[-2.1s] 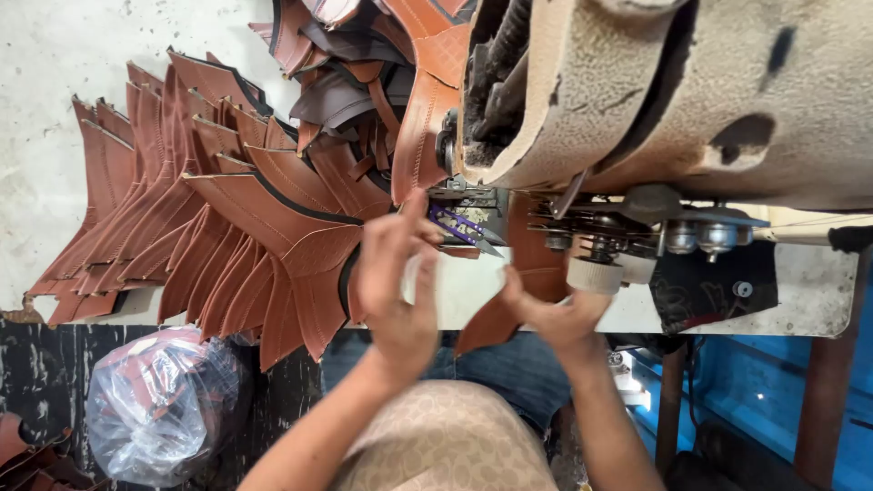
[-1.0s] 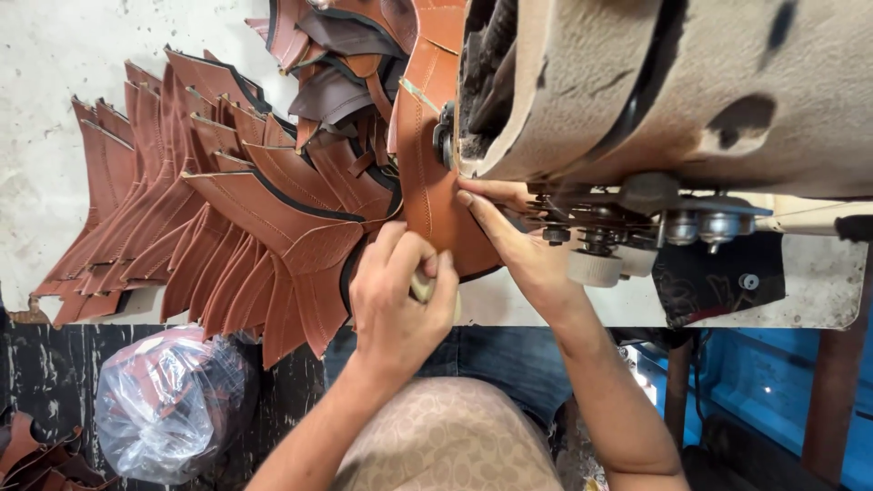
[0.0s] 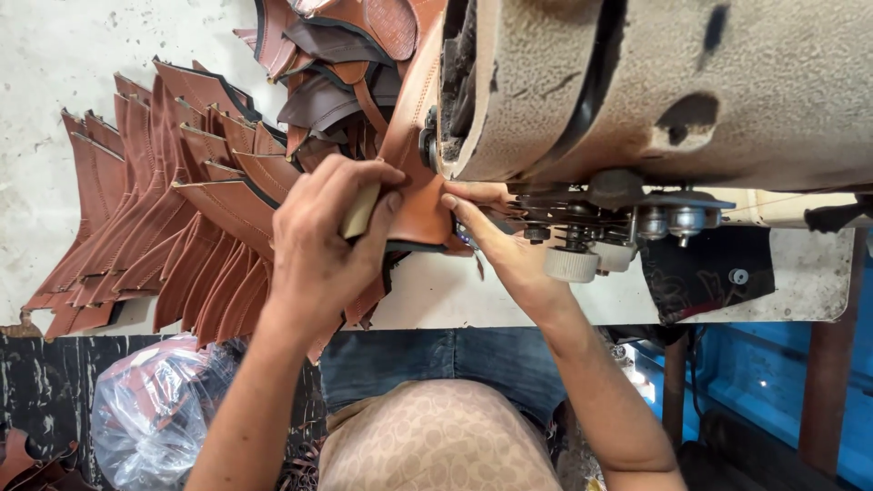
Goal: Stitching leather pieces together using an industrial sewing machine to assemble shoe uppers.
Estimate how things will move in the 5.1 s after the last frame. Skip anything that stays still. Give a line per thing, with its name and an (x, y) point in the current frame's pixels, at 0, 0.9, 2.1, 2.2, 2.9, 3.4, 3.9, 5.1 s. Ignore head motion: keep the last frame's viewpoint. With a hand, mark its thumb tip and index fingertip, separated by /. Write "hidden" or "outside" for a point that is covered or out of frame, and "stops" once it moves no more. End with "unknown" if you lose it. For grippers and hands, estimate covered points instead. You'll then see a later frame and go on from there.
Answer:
brown leather shoe upper: (412, 191) (405, 115) (388, 179) (388, 157) (423, 75) (407, 135) stops
thick stack of leather uppers: (245, 245) (245, 245) (245, 245) (245, 245) (245, 245) (245, 245) (263, 276) (325, 304)
purple thread snips: (468, 241) (468, 241) (468, 241) (468, 241) (468, 241) (435, 235) (439, 264) (665, 296)
left hand: (391, 193)/(392, 176) (381, 120)/(387, 100) (434, 232)/(400, 185) (446, 260)/(393, 198) (411, 177)/(401, 116) (294, 270)/(239, 258) (319, 273)/(184, 234) (368, 289)/(342, 269)
right hand: (459, 204)/(451, 185) (478, 208)/(472, 186) (470, 207)/(463, 189) (465, 209)/(459, 189) (465, 201)/(457, 185) (458, 240)/(463, 214) (473, 266)/(479, 252) (411, 291)/(427, 257)

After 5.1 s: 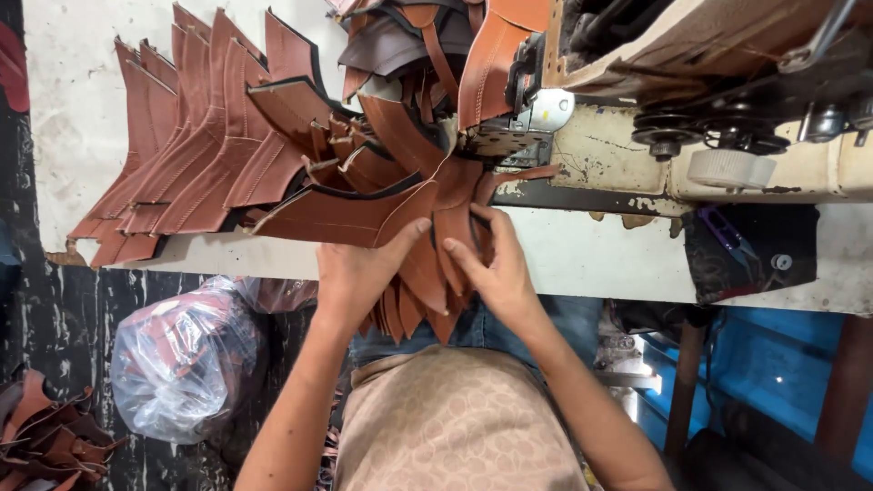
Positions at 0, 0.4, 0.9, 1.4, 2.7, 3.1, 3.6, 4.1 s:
thick stack of leather uppers: (396, 218) (498, 278) (734, 233) (609, 219) stops
smaller stack of leather uppers: (198, 150) (198, 150) (198, 150) (198, 150) (408, 240) (640, 296) (668, 218) (684, 235)
purple thread snips: (730, 239) (730, 239) (720, 240) (714, 241) (754, 247) stops
left hand: (423, 224)/(396, 205) (505, 300)/(469, 244) (625, 209)/(560, 213) (401, 214)/(369, 170) (423, 258)/(341, 194) (608, 367)/(573, 231) (662, 205)/(607, 158) (514, 191)/(462, 131)
right hand: (458, 238)/(475, 207) (551, 322)/(604, 302) (779, 317)/(860, 328) (684, 241)/(711, 230) (429, 267)/(467, 213) (622, 380)/(711, 360) (650, 162)/(712, 101) (567, 192)/(576, 141)

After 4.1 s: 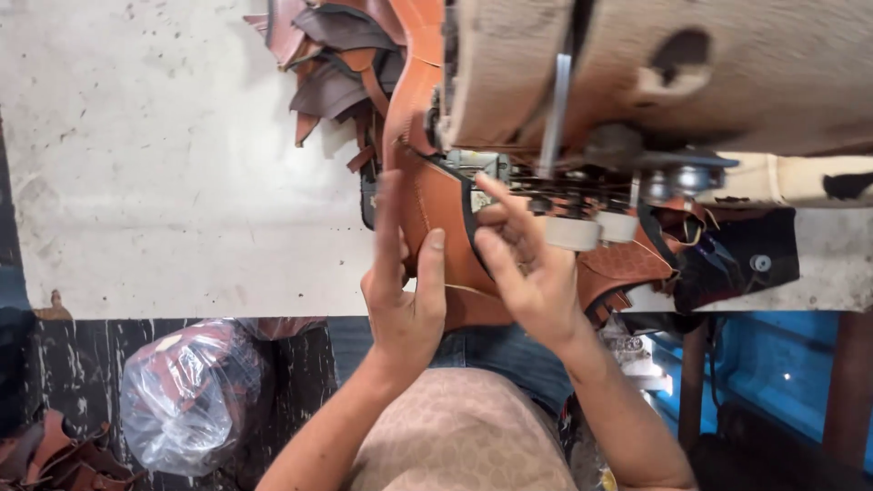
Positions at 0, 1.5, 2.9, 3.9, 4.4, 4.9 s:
brown leather shoe upper: (443, 245) (398, 170) (372, 153) (403, 73) (394, 50) (394, 50)
brown leather shoe upper: hidden hidden hidden hidden (441, 233) (433, 215)
left hand: (431, 239)/(373, 186) (382, 163)/(386, 143) (413, 203)/(410, 189) (407, 193)/(369, 120) (439, 235)/(394, 177) (408, 175)/(401, 127)
right hand: (480, 239)/(484, 187) (458, 185)/(448, 166) (460, 190)/(455, 160) (572, 213)/(623, 181) (475, 243)/(484, 199) (457, 180)/(449, 157)

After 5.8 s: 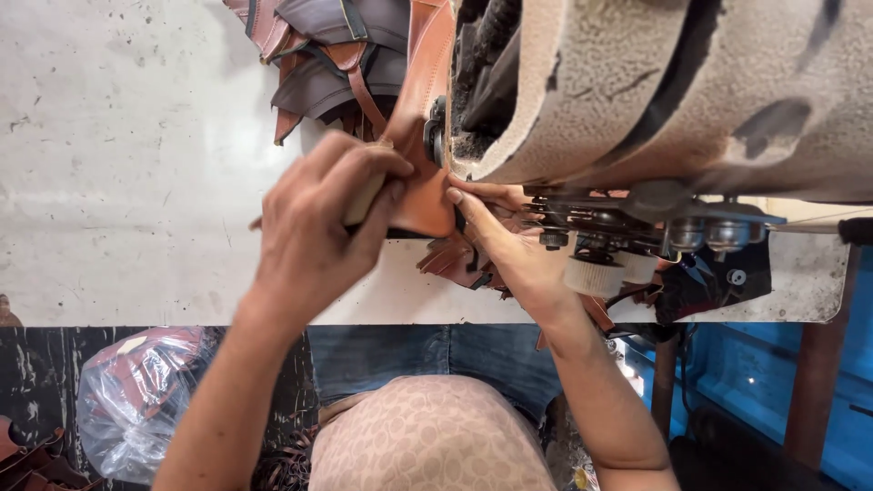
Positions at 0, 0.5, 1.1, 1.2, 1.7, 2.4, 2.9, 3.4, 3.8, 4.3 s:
brown leather shoe upper: (420, 184) (424, 115) (378, 152) (393, 163) (388, 140) (427, 66) (413, 54) (413, 54) (413, 54) hidden
brown leather shoe upper: hidden hidden hidden hidden hidden hidden (436, 250) (445, 239) (435, 211) (424, 188)
left hand: (396, 184)/(395, 164) (408, 114)/(410, 94) (411, 211)/(410, 193) (428, 227)/(421, 193) (440, 229)/(397, 164) (408, 179)/(388, 106) (439, 253)/(393, 187) (427, 208)/(415, 156) (444, 236)/(419, 247) (389, 191)/(391, 171)
right hand: (465, 201)/(454, 178) (464, 214)/(457, 186) (518, 202)/(515, 191) (485, 205)/(482, 183) (471, 204)/(460, 180) (596, 220)/(617, 193) (474, 253)/(481, 223) (468, 199)/(462, 173) stops

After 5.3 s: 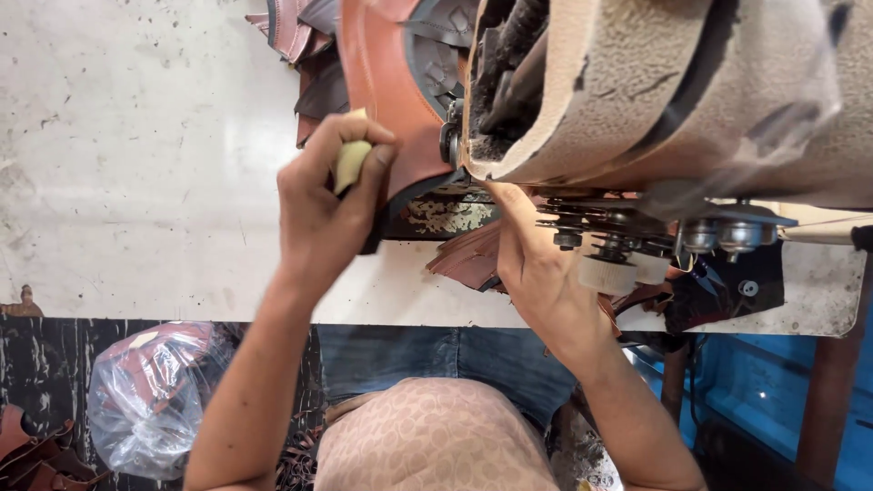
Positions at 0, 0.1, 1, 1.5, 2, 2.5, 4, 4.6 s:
brown leather shoe upper: (402, 130) (397, 139) (411, 177) (424, 137) (429, 81) (448, 79) hidden hidden
brown leather shoe upper: hidden hidden hidden hidden hidden (457, 243) (446, 154) (415, 117)
left hand: (395, 152)/(390, 147) (391, 172)/(387, 165) (435, 231)/(415, 202) (455, 258)/(398, 196) (412, 186)/(395, 113) (444, 254)/(395, 200) (417, 152)/(420, 131) (398, 141)/(394, 131)
right hand: (517, 214)/(499, 178) (518, 217)/(508, 179) (474, 210)/(466, 185) (486, 209)/(475, 187) (575, 251)/(620, 207) (485, 247)/(506, 201) (478, 207)/(471, 183) (541, 207)/(539, 173)

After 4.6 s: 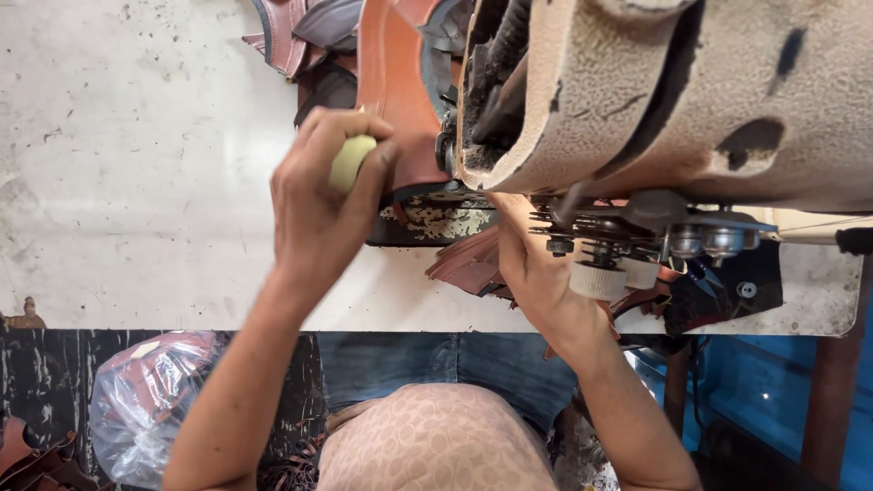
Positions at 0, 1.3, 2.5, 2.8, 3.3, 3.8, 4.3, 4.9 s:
brown leather shoe upper: (406, 123) (406, 134) (412, 85) (412, 85) (412, 85) (412, 85) (412, 85) hidden
brown leather shoe upper: hidden hidden (438, 271) (442, 259) (440, 229) (431, 202) (430, 141) (389, 133)
left hand: (391, 146)/(387, 137) (442, 260)/(378, 198) (419, 263)/(392, 211) (417, 231)/(409, 187) (435, 263)/(414, 275) (395, 215)/(404, 180) (421, 133)/(422, 107) (388, 186)/(389, 176)
right hand: (535, 210)/(533, 176) (474, 209)/(466, 185) (482, 239)/(489, 193) (466, 216)/(460, 192) (466, 212)/(461, 188) (473, 211)/(467, 190) (475, 228)/(470, 209) (504, 219)/(504, 197)

